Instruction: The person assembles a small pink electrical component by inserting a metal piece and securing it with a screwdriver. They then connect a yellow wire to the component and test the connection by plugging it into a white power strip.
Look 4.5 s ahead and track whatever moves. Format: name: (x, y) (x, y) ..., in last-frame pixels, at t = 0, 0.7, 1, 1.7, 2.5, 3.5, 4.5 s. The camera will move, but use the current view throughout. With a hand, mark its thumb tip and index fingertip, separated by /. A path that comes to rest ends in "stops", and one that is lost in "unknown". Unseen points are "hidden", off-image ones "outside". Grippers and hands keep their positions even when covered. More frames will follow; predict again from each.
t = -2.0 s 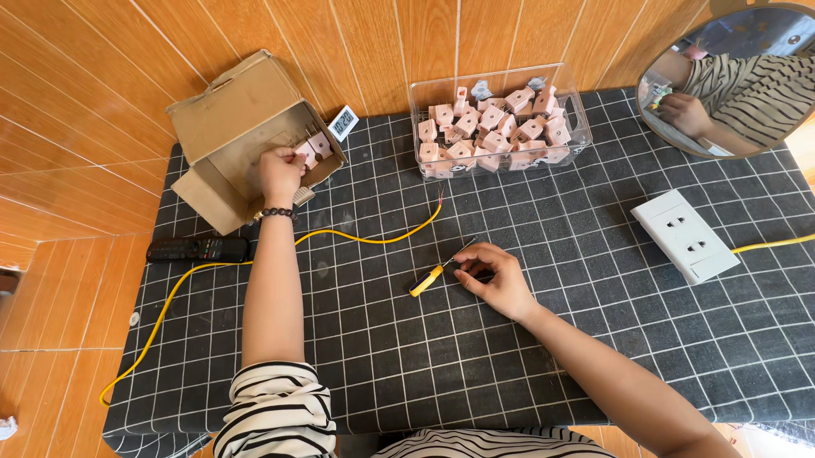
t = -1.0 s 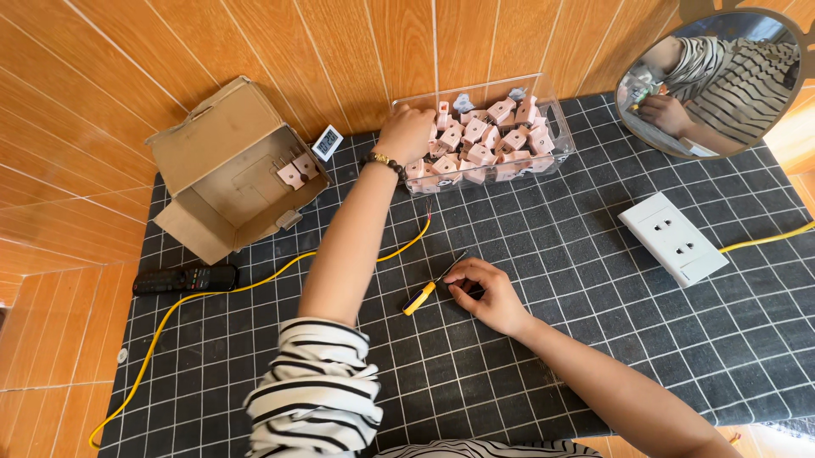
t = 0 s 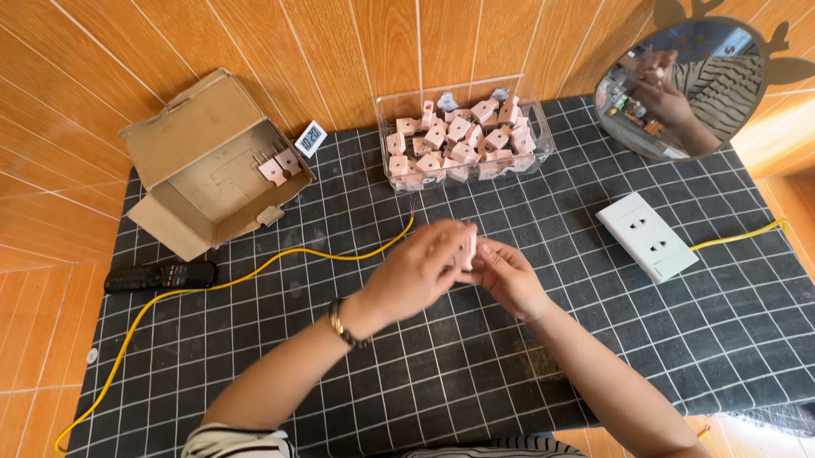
yellow-handled screwdriver: (407, 271) (400, 243) (398, 247) (416, 262) (420, 265) (419, 266) (411, 263)
left hand: (454, 262)/(474, 232) (380, 254)/(391, 244) (393, 251)/(393, 244) (413, 270)/(417, 261) (418, 271)/(423, 257) (409, 269)/(419, 260) (411, 266)/(414, 254)
right hand: (478, 244)/(456, 240) (489, 246)/(469, 231) (485, 231)/(473, 235) (499, 231)/(469, 220) (480, 241)/(475, 224) (478, 250)/(482, 221) (473, 250)/(471, 231)

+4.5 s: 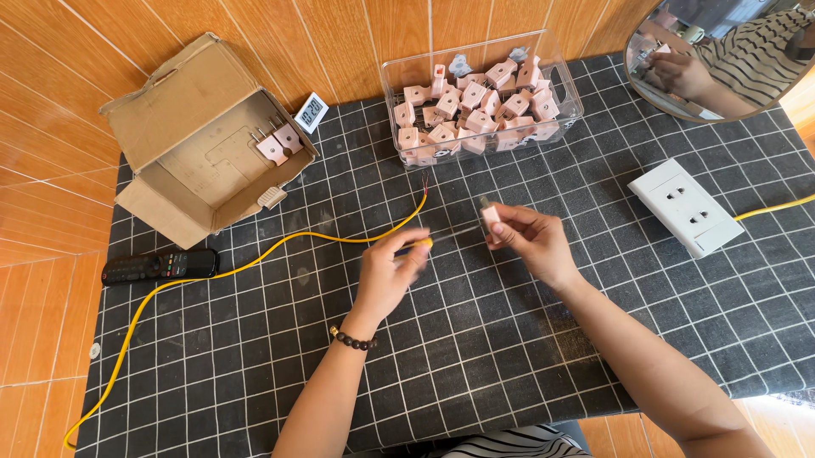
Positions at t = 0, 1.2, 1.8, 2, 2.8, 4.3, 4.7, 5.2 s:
left hand: (427, 246)/(430, 233) (433, 251)/(435, 237) (423, 242)/(425, 232) (423, 241)/(427, 239) (416, 241)/(424, 241) (430, 249)/(438, 242) (425, 251)/(438, 247) (423, 246)/(429, 241)
right hand: (493, 227)/(490, 207) (494, 224)/(492, 203) (494, 225)/(492, 203) (493, 227)/(490, 205) (489, 226)/(489, 209) (509, 209)/(487, 202) (505, 212)/(484, 203) (494, 220)/(490, 207)

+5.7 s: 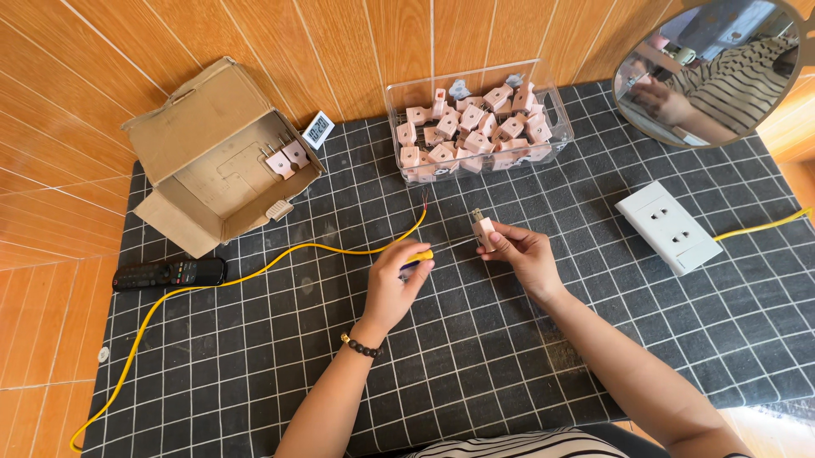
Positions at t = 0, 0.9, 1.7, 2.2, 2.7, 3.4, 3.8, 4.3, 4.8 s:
pink plug body: (484, 233) (487, 236) (488, 234) (485, 234) (483, 235) (510, 225) (524, 218) stops
tiny metal nut: hidden hidden hidden hidden hidden (469, 268) (469, 268) (479, 254) (488, 242)
right hand: (491, 233)/(485, 221) (492, 233)/(487, 223) (492, 231)/(489, 221) (489, 234)/(485, 224) (487, 235)/(484, 225) (505, 233)/(509, 208) (518, 226)/(524, 202) (467, 279)/(464, 278) (501, 238)/(497, 232)

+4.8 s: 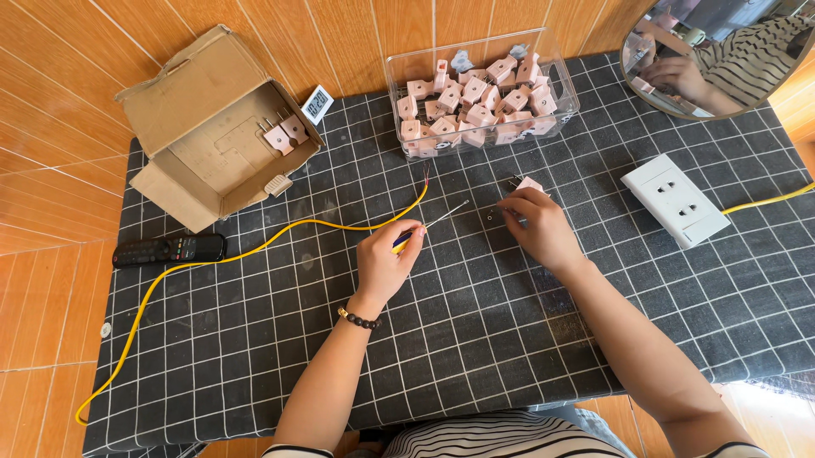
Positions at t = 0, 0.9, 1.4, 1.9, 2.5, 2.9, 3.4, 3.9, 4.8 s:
pink plug body: (530, 186) (509, 206) (499, 216) (484, 239) (483, 240) (495, 222) (490, 217) (515, 208) (508, 207)
tiny metal nut: (490, 216) (481, 201) stops
right hand: (504, 213)/(500, 207) (518, 205)/(515, 189) (493, 228)/(498, 203) (510, 199)/(506, 198) (480, 257)/(487, 223) (492, 238)/(494, 212) (498, 223)/(485, 212) (511, 206)/(521, 201) (492, 232)/(486, 218)

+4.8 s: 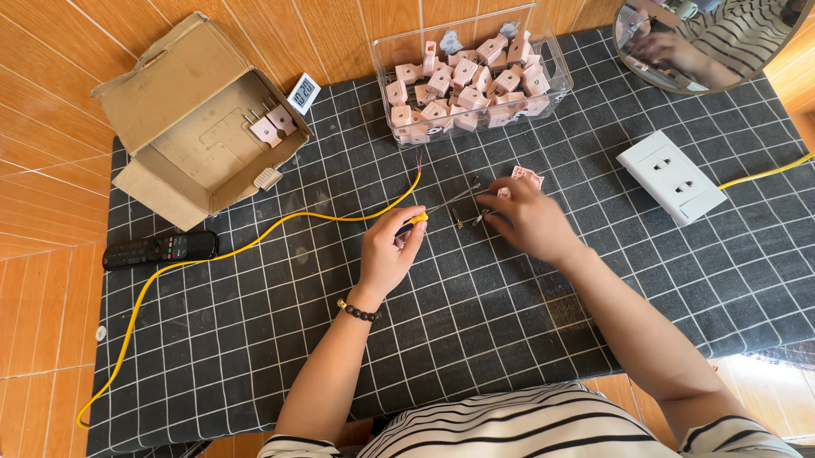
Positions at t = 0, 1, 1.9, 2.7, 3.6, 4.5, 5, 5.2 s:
metal plug prong: (480, 218) (491, 194) (490, 199) (491, 196) (488, 202) stops
right hand: (489, 217)/(482, 204) (492, 198)/(484, 188) (497, 194)/(493, 191) (495, 193)/(494, 189) (489, 199)/(487, 195) stops

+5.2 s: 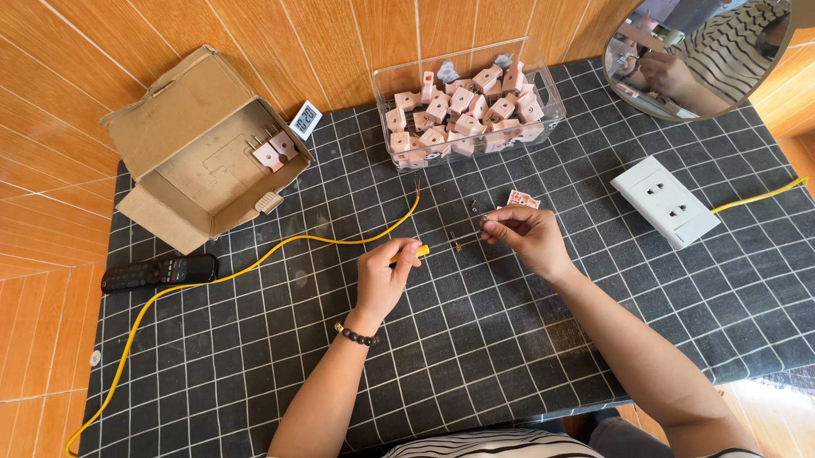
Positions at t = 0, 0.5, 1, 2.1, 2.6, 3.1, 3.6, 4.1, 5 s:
yellow-handled screwdriver: (422, 251) (416, 248) (419, 251) (406, 246) (411, 253) (409, 244) (416, 247) stops
metal plug prong: (456, 244) (456, 244) hidden (469, 223) (474, 236) (474, 233) (478, 228) (481, 230) (480, 235)
left hand: (415, 244)/(420, 244) (405, 241)/(413, 241) (408, 244)/(416, 244) (398, 238)/(409, 239) (400, 244)/(410, 245) (412, 246)/(411, 236) (420, 253)/(418, 241) stops
right hand: (488, 225)/(484, 221) (477, 234)/(478, 231) (456, 257)/(453, 246) (472, 233)/(467, 217) (473, 243)/(472, 238) (478, 233)/(478, 227) (489, 222)/(485, 216) (488, 223)/(486, 217) (485, 228)/(487, 224)

